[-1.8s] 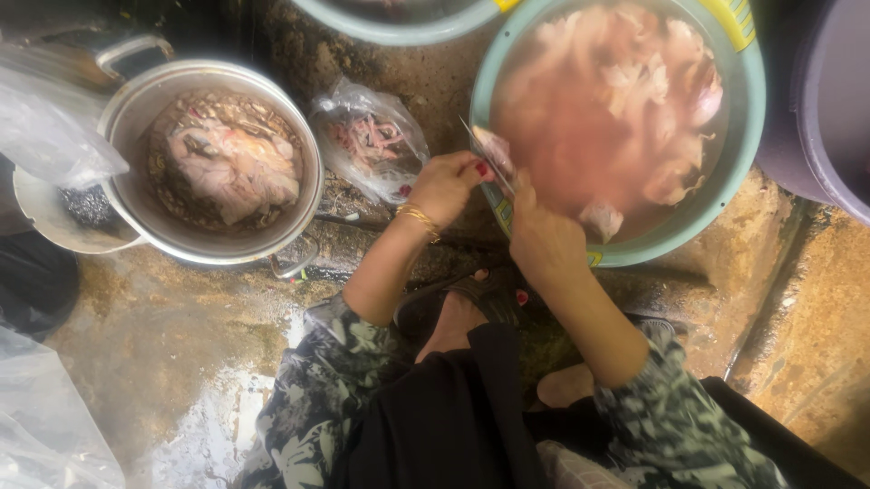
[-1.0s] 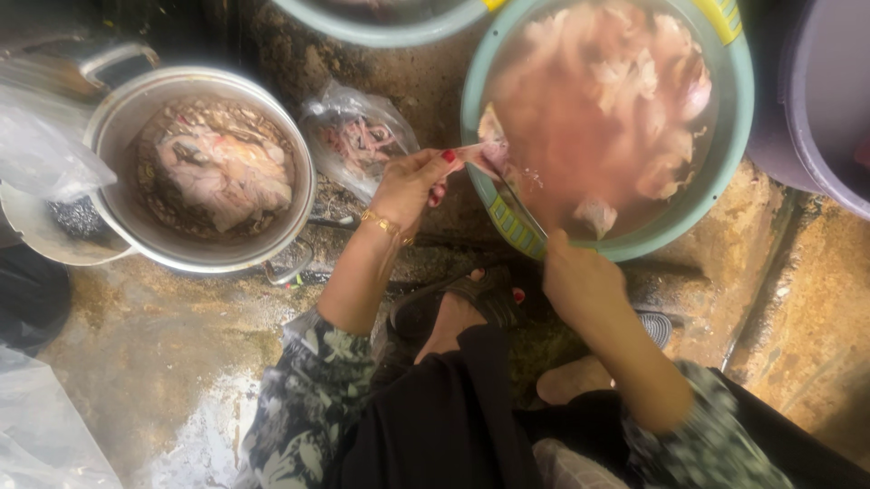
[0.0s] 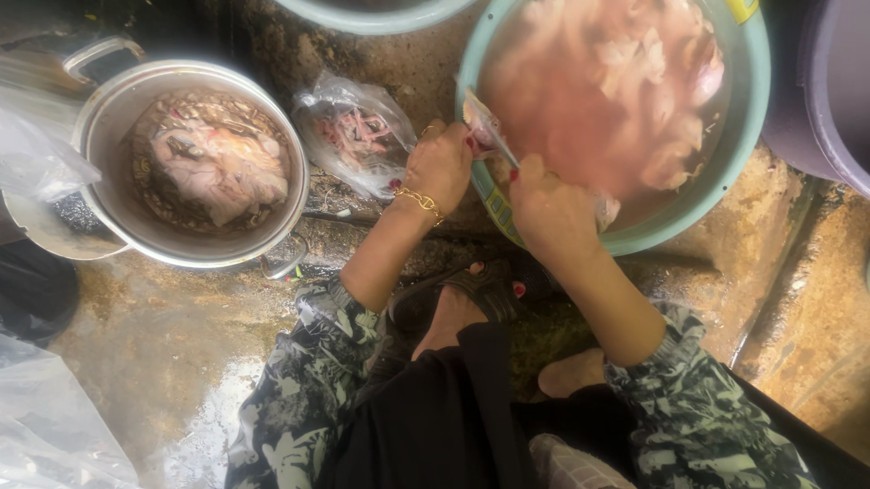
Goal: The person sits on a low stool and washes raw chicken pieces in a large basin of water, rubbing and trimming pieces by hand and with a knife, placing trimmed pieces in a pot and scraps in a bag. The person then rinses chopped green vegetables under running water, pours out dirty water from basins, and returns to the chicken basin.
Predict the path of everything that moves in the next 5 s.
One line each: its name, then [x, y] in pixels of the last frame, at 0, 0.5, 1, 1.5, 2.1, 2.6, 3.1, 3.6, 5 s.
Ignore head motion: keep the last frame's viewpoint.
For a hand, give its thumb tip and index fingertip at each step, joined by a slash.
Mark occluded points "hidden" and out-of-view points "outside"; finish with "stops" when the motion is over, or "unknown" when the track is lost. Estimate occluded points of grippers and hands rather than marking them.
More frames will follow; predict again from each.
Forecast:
kitchen knife: [502, 147] [522, 184] [495, 143] [466, 132] [463, 130] [509, 92] hidden hidden hidden
raw chicken piece: [480, 125] [470, 122] [482, 124] [465, 115] [465, 113] [481, 106] hidden hidden hidden
left hand: [466, 141]/[464, 140] [438, 125]/[439, 132] [453, 133]/[455, 134] [443, 129]/[446, 138] [447, 138]/[446, 144] [436, 151]/[435, 143] [499, 130]/[519, 94] [482, 49]/outside unknown
right hand: [518, 176]/[532, 177] [552, 227]/[558, 226] [522, 184]/[530, 185] [505, 179]/[507, 164] [498, 175]/[498, 151] [486, 138]/[517, 95] [541, 142]/[559, 114] [618, 207]/[627, 170] [742, 262]/[756, 250]

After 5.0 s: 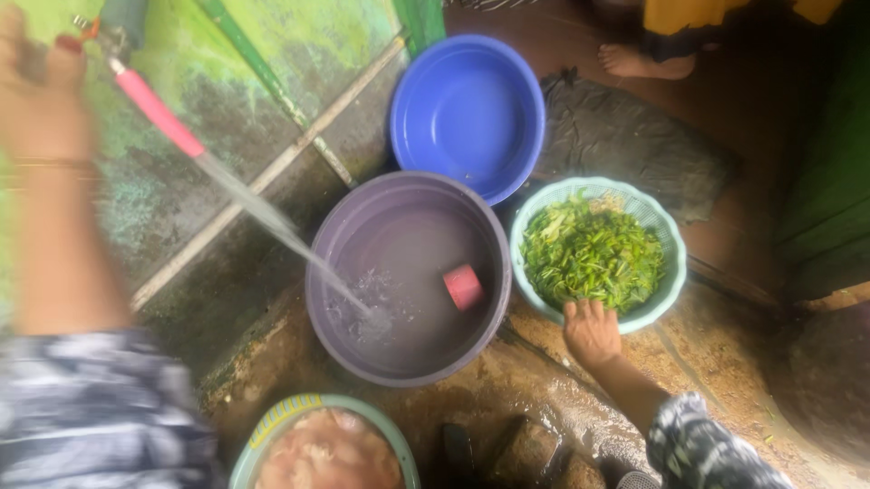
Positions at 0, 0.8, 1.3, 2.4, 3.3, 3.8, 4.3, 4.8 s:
pink plastic cup: [464, 287] [467, 287] [483, 297] [420, 271] [573, 270] [468, 241] [433, 301] [552, 263]
light blue colander of chopped greens: [597, 254] [632, 308] [624, 304] stops
left hand: [75, 46]/outside [466, 293]/[463, 273] [465, 305]/[450, 286] [429, 293]/[402, 261] [581, 290]/[550, 245] [478, 261]/[445, 229] [426, 307]/[420, 301] [549, 273]/[526, 242]
right hand: [577, 324]/[573, 308] [655, 404]/[652, 387] [603, 354]/[596, 342] [586, 335]/[600, 298] [567, 307]/[580, 298] [630, 326]/[636, 289] [610, 306]/[604, 297] [565, 279]/[560, 272]

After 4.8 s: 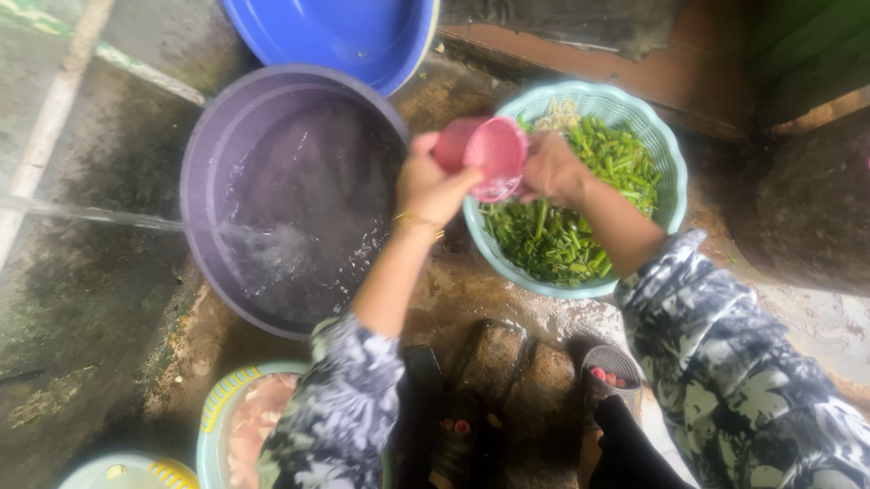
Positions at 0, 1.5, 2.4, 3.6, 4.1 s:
pink plastic cup: [483, 158] [368, 222] [389, 145] [513, 148] [318, 200]
left hand: [481, 171]/[447, 135] [351, 239]/[342, 223] [403, 172]/[353, 136] [524, 176]/[472, 119] [343, 223]/[291, 184]
right hand: [504, 171]/[498, 162] [518, 213]/[504, 196] [609, 234]/[601, 206] [548, 146]/[537, 139] [600, 227]/[598, 206]

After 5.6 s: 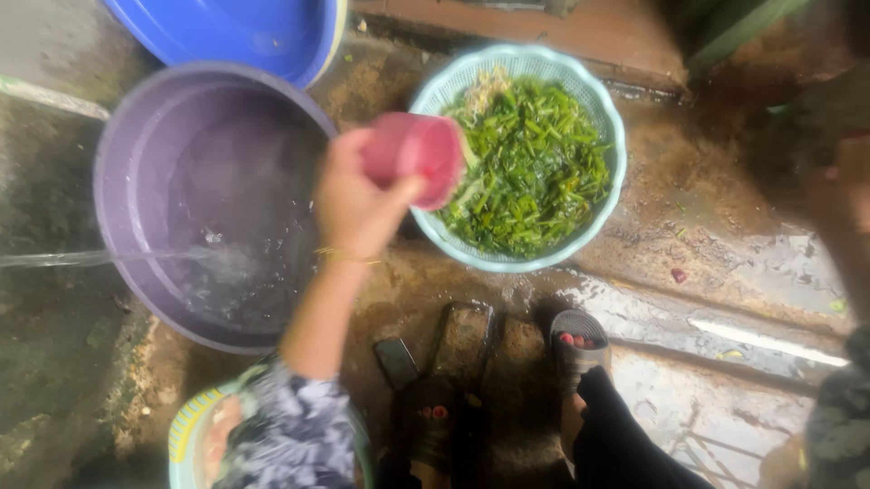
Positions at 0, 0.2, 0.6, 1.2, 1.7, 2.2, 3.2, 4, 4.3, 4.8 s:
pink plastic cup: [415, 159] [267, 170] [273, 258] [506, 179] [379, 142] [299, 254] [240, 212] [242, 199] stops
light blue colander of chopped greens: [517, 159] [517, 159] [517, 159] [517, 159] [517, 159] [517, 159] [515, 154] [519, 168] [614, 181] [739, 267]
dark bin with pink plastic bag: [832, 143] [854, 145] [867, 148] stops
left hand: [415, 178]/[366, 136] [271, 191]/[206, 179] [286, 263]/[244, 257] [505, 188]/[451, 146] [387, 183]/[346, 143] [299, 253]/[286, 248] [285, 220]/[213, 193] [425, 212]/[408, 208] [491, 241]/[475, 234] [621, 270]/[604, 259]
right hand: [795, 195]/[800, 163] [802, 211]/[807, 191] [605, 211]/[600, 183] [544, 190]/[537, 149] [631, 193]/[645, 167] [507, 205]/[496, 191] [614, 136]/[622, 114] [620, 145]/[624, 139] [729, 167]/[743, 161] [813, 284]/[842, 271]

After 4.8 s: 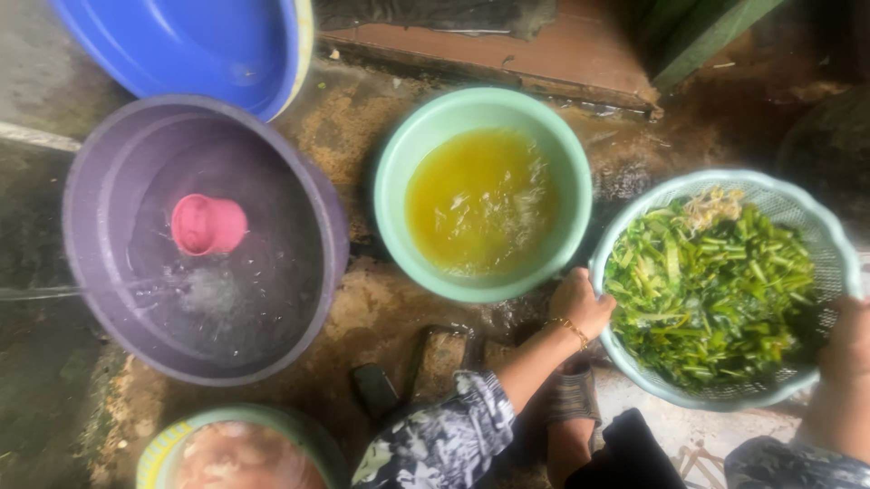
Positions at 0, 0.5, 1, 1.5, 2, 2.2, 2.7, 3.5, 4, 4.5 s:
light blue colander of chopped greens: [725, 289] [715, 279] [711, 273] [711, 273] [711, 273] [711, 273] [712, 274] [699, 300] [518, 194] [543, 190]
plain mint green basin: [483, 194] [471, 180] [443, 192] [435, 223] [502, 253] [502, 225] [498, 181] [498, 181] hidden hidden
left hand: [609, 292]/[592, 281] [494, 253]/[502, 256] [427, 270]/[423, 259] [396, 295]/[347, 246] [446, 318]/[421, 273] [444, 297]/[404, 268] [444, 227]/[386, 232] [565, 304]/[540, 276] [441, 238]/[430, 241] [247, 220]/[221, 216]
right hand: [808, 302]/[836, 289] [806, 279]/[818, 273] [828, 347]/[868, 346] [775, 399]/[798, 390] [684, 373]/[700, 355] [682, 347]/[680, 335] [687, 339]/[694, 337] [737, 385]/[742, 379] [596, 241]/[590, 221] [635, 216]/[655, 212]

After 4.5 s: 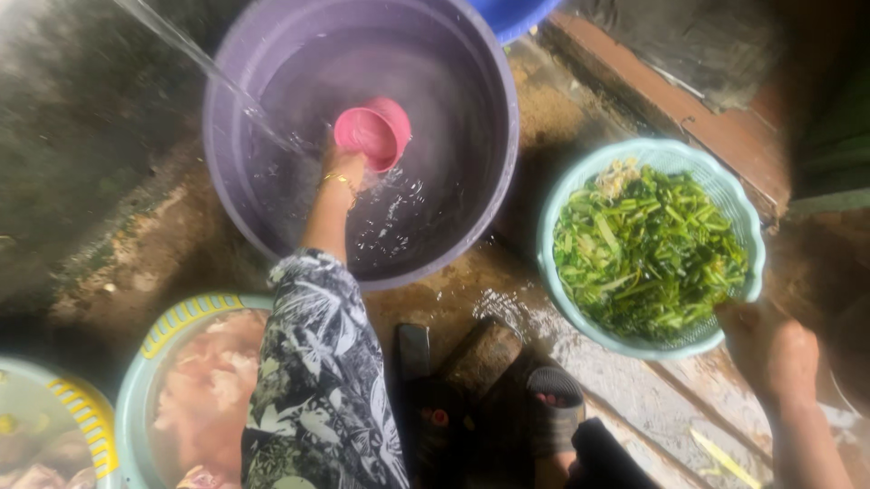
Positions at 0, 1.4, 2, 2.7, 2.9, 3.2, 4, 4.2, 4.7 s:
pink plastic cup: [371, 136] [445, 108] [443, 183] [661, 137] [441, 112] [380, 188] [689, 155] [537, 114] [410, 187]
left hand: [357, 134]/[328, 116] [420, 97]/[388, 88] [407, 190]/[404, 149] [588, 177]/[595, 83] [425, 136]/[392, 71] [372, 194]/[341, 149] [619, 190]/[629, 106] [491, 148]/[480, 76] [388, 192]/[366, 160]
right hand: [720, 310]/[734, 315] [634, 248]/[629, 239] [611, 251]/[602, 245] [654, 211]/[675, 177] [610, 238]/[629, 205] [638, 276]/[646, 246] [633, 232]/[656, 219] [591, 242]/[620, 207] [597, 289]/[611, 247]

